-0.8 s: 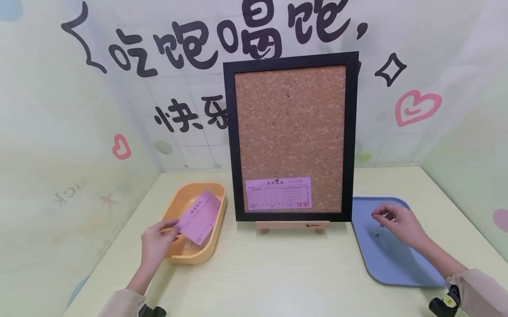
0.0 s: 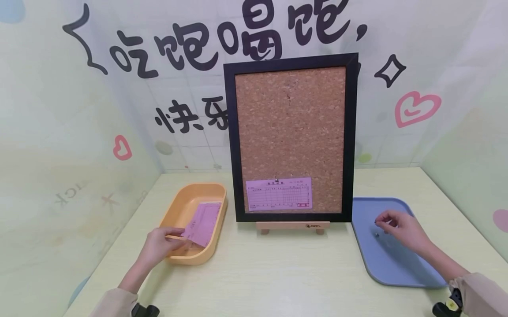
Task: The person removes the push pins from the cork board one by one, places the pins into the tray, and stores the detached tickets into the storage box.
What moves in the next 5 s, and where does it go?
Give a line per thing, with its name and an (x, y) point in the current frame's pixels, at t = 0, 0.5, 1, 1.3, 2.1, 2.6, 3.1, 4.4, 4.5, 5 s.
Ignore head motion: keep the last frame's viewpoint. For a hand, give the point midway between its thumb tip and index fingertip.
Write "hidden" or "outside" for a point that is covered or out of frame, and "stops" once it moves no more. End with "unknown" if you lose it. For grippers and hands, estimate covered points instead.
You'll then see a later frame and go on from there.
small metal push pin: (376, 224) (381, 232) stops
left hand: (179, 237) (183, 236) (181, 236) (180, 236) (192, 221) (221, 202) (232, 191) stops
right hand: (368, 222) (375, 232) (374, 235) (374, 233) (369, 215) (352, 202) (323, 200) (276, 184) (274, 184) (272, 181)

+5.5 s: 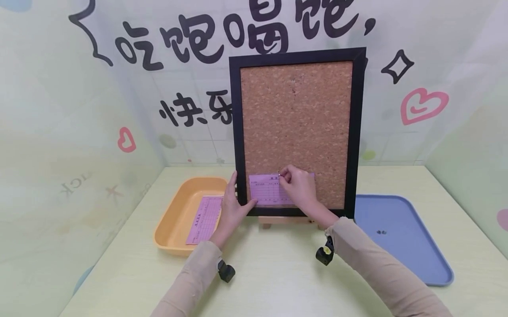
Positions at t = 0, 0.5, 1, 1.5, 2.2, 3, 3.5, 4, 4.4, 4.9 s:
small metal push pin: (281, 175) (280, 176) (281, 176) (281, 176) (281, 176) (280, 176) (282, 177) (287, 182) (295, 186) (296, 188)
right hand: (274, 176) (274, 177) (276, 177) (274, 177) (274, 178) (274, 178) (274, 180) (280, 184) (287, 187) (289, 189)

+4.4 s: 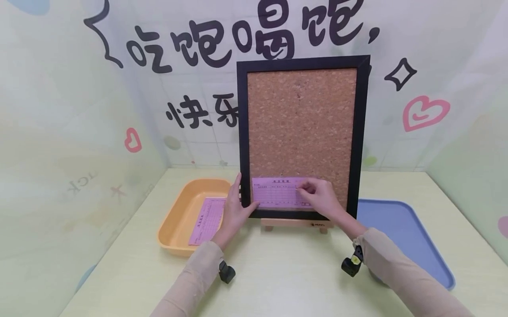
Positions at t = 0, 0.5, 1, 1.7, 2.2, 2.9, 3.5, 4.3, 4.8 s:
pink paper ticket: (284, 193) (284, 193) (284, 193) (285, 193) (285, 193) (284, 194) (269, 193) (215, 192) (199, 198)
small metal push pin: (298, 188) (299, 190) (299, 190) (298, 191) (299, 190) (302, 192) (331, 200) (374, 212) (378, 220)
left hand: (243, 187) (241, 184) (248, 180) (252, 184) (253, 185) (251, 185) (234, 187) (179, 192) (165, 202)
right hand: (291, 189) (292, 191) (292, 192) (292, 192) (292, 192) (296, 194) (326, 201) (367, 212) (371, 219)

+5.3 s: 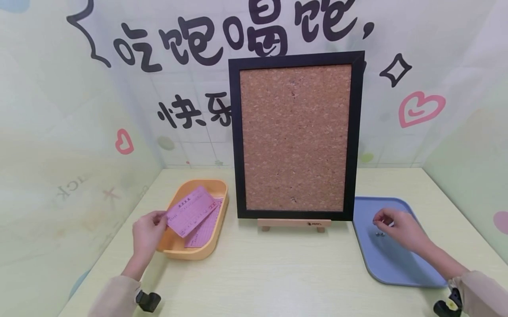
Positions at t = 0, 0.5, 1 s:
pink paper ticket: (191, 211) (199, 219) (202, 221)
left hand: (160, 214) (175, 222) (183, 228)

